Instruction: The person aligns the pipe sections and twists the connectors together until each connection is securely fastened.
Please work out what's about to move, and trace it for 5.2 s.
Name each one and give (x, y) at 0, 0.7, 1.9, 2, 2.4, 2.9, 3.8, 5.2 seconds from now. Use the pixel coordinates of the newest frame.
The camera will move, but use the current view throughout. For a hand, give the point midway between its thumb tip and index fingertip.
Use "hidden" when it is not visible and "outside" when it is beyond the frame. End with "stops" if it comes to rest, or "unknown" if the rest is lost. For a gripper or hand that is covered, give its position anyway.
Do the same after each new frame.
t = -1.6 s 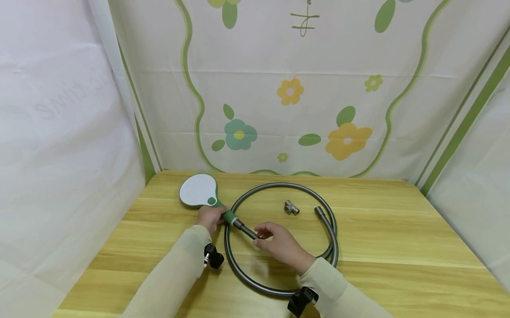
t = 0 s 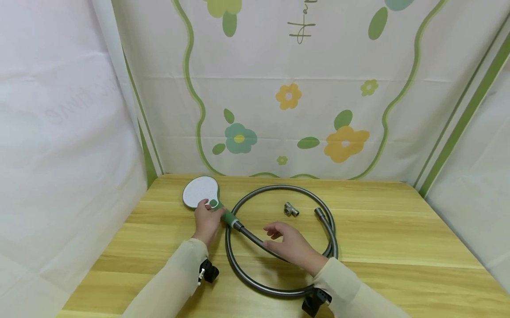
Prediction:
coiled gray shower hose: (277, 293) (277, 293) (277, 293) (277, 293) (277, 293) (277, 293) (277, 293) (295, 260)
left hand: (214, 204) (222, 194) (249, 174) (251, 172) (259, 170) (268, 174) (279, 187) (288, 201)
right hand: (263, 237) (276, 235) (299, 222) (301, 221) (305, 217) (310, 212) (316, 209) (318, 212)

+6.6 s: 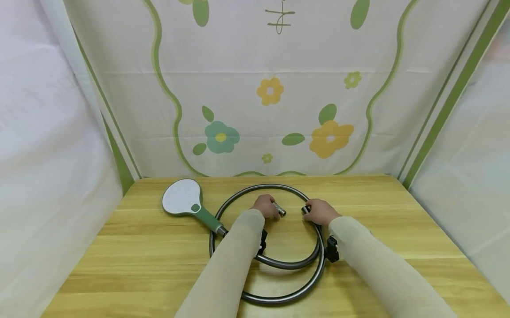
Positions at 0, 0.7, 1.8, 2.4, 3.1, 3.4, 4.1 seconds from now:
small metal valve connector: (279, 209) (279, 209) (276, 205) (278, 202) (276, 198) (276, 197) (279, 193)
left hand: (278, 211) (279, 214) (278, 209) (280, 203) (276, 195) (277, 193) (281, 190)

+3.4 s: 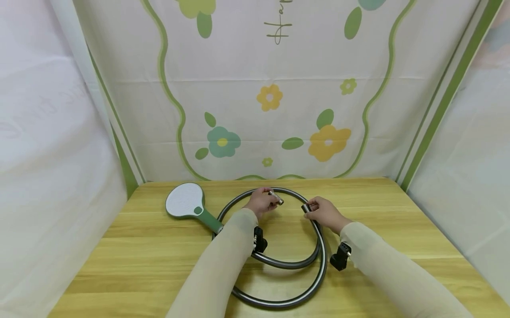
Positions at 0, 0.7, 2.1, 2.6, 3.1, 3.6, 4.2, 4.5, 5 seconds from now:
small metal valve connector: (276, 198) (278, 194) (285, 189) stops
left hand: (277, 194) (281, 191) (289, 186) (290, 186) (292, 188) stops
right hand: (307, 212) (307, 211) (306, 204) (301, 205) stops

